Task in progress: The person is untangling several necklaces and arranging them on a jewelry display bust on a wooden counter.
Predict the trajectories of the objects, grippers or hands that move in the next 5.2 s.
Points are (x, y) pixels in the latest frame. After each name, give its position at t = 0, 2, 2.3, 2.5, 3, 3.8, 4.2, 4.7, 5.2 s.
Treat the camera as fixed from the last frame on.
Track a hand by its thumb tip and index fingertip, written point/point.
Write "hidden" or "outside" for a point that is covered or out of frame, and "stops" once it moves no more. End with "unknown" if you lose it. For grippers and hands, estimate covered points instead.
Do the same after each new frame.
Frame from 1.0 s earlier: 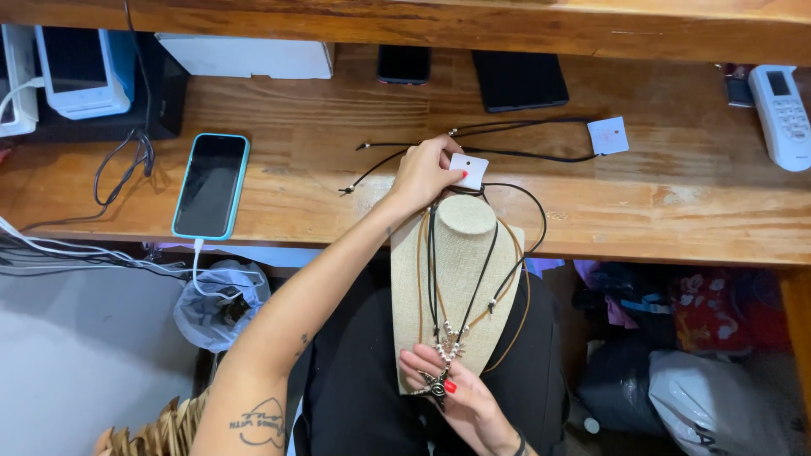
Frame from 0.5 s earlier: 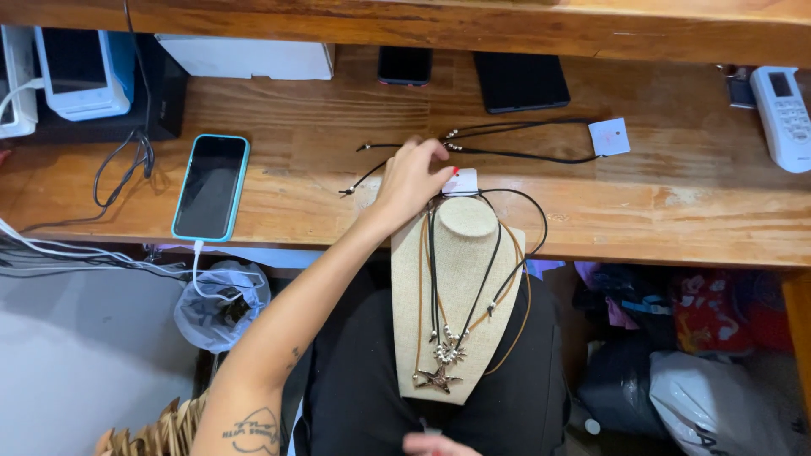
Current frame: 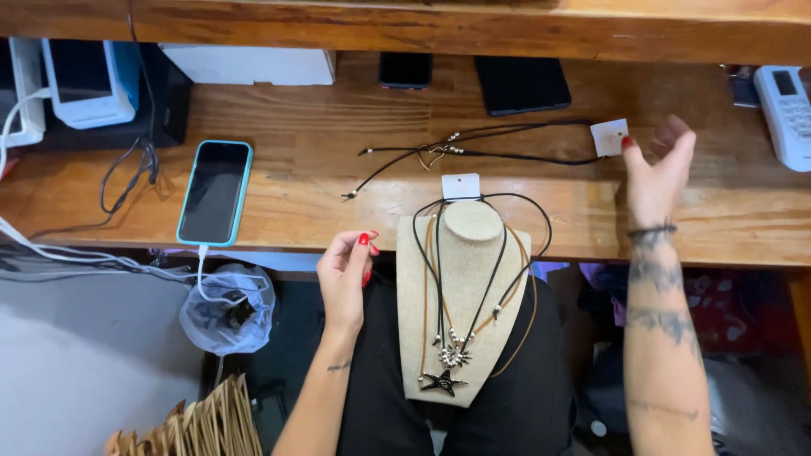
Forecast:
black cord necklace with open gold pendant: (494, 142) (694, 239) (589, 263) (490, 272) (465, 280) (463, 292) stops
left hand: (370, 238)/(379, 235) (625, 286)/(666, 262) (516, 379)/(518, 372) (462, 370)/(467, 369) (467, 363)/(465, 334) (440, 395)/(444, 365) (396, 385)/(409, 364) (387, 233)/(376, 199) (420, 241)/(412, 207)

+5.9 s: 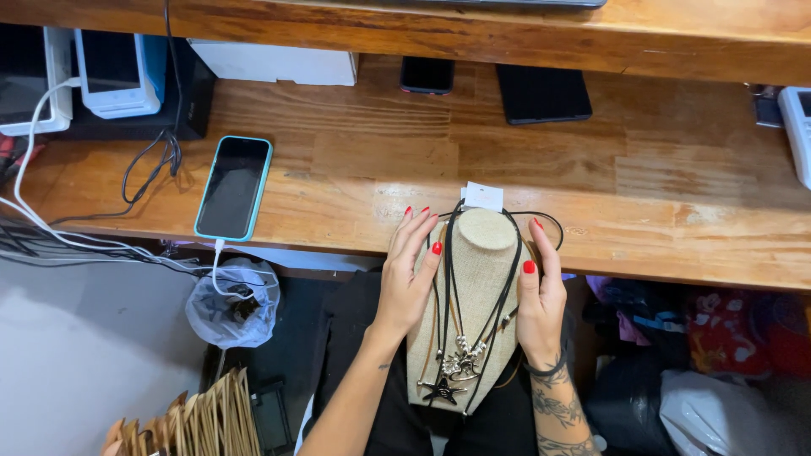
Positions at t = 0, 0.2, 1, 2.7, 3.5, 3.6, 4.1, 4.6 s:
black cord necklace with open gold pendant: (475, 298) (475, 298) (475, 298) (476, 297) (476, 292) (477, 290) (482, 295) (506, 323)
left hand: (440, 247)/(436, 217) (440, 246)/(436, 216) (441, 247)/(438, 218) (441, 247)/(439, 218) (440, 246)/(439, 218) (440, 246)/(439, 218) (412, 253)/(422, 204) (407, 361)/(534, 384)
right hand: (529, 260)/(536, 225) (529, 259)/(534, 224) (533, 260)/(534, 226) (481, 208)/(495, 180) (488, 198)/(497, 187) (495, 191)/(503, 182) (520, 199)/(535, 185) (577, 238)/(610, 230)

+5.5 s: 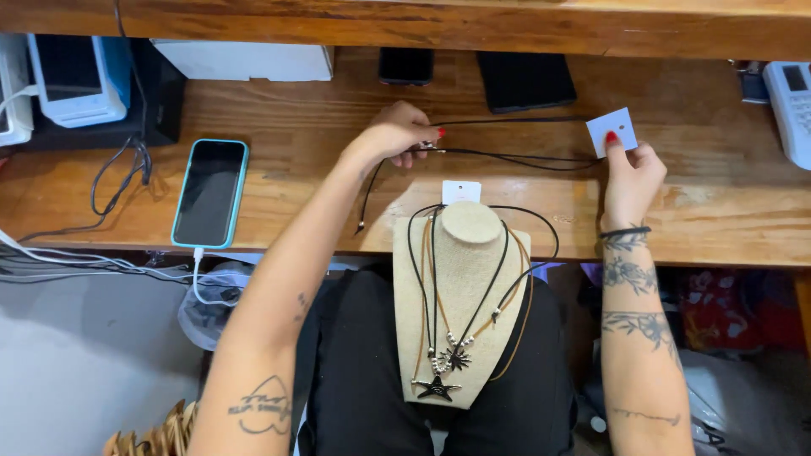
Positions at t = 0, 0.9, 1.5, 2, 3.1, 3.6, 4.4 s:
black cord necklace with starfish pendant: (466, 299) (466, 299) (466, 300) (466, 281) (499, 299) (510, 208) (397, 146)
left hand: (441, 133)/(433, 149) (452, 128)/(435, 121) (473, 195)/(450, 187) (467, 173)/(460, 168) (546, 203)/(522, 203) (409, 92)/(390, 99) (304, 90)/(297, 93)
right hand: (612, 133)/(612, 150) (637, 135)/(651, 131) (652, 137)/(657, 134) (658, 137)/(663, 132) (572, 358)/(417, 362) (598, 354)/(570, 365) (500, 186)/(482, 180)

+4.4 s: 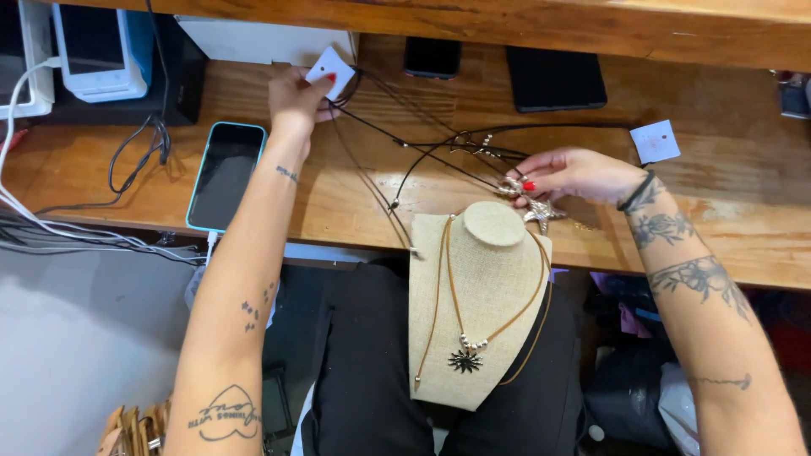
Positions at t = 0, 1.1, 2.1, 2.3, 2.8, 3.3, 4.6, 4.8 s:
black cord necklace with starfish pendant: (424, 139) (414, 126) stops
brown cord necklace with sun pendant: (479, 314) (479, 315) (573, 320) (601, 244) (595, 172) (586, 200) stops
left hand: (332, 76)/(324, 78) (455, 219)/(464, 215) (526, 374)/(549, 388) (486, 290)/(505, 307) (524, 168)/(520, 176) (520, 195)/(508, 204) (458, 200)/(467, 202) (457, 201)/(468, 202)
right hand: (527, 187)/(508, 180) (511, 213)/(493, 208) (694, 237)/(680, 248) outside/(788, 189) (705, 164)/(692, 167) (675, 177)/(674, 178) (762, 193)/(697, 205) (759, 193)/(698, 205)

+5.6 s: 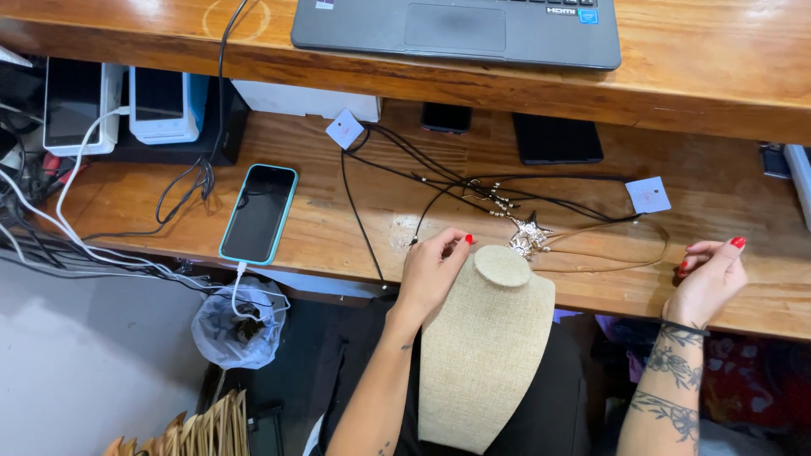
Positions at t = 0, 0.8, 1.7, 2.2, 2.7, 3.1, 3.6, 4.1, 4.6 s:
right hand: (742, 241)/(691, 253) (740, 242)/(691, 253) (739, 242)/(691, 253) (740, 242)/(691, 253) (740, 242)/(692, 253) (740, 242)/(691, 252) (689, 235)/(696, 239) (662, 234)/(673, 238) (680, 231)/(683, 236)

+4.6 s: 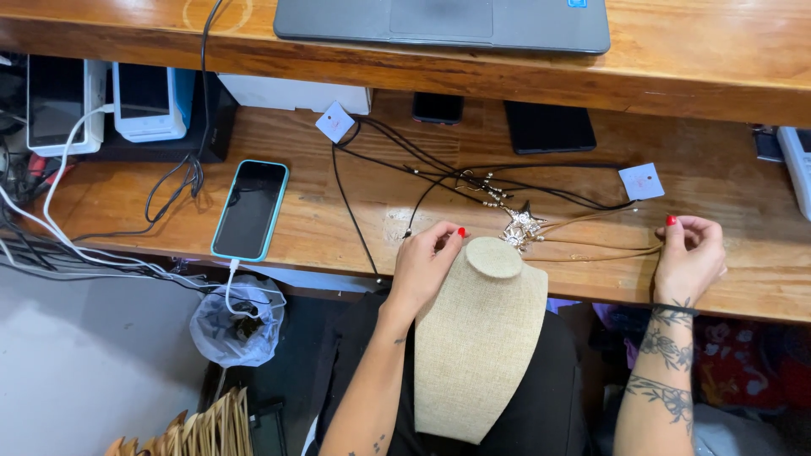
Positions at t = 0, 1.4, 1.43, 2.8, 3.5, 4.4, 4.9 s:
brown cord necklace with sun pendant: (579, 234) (579, 235) (579, 235) (579, 234) (593, 195) outside (482, 350)
left hand: (460, 233)/(468, 238) (460, 234)/(466, 238) (460, 234)/(466, 238) (460, 234)/(466, 239) (459, 229)/(465, 230) outside (484, 264)/(482, 261)
right hand: (674, 218)/(677, 222) (672, 219)/(676, 223) (672, 219)/(676, 223) (672, 219)/(676, 223) (672, 112)/(689, 104) outside (506, 245)/(502, 234)

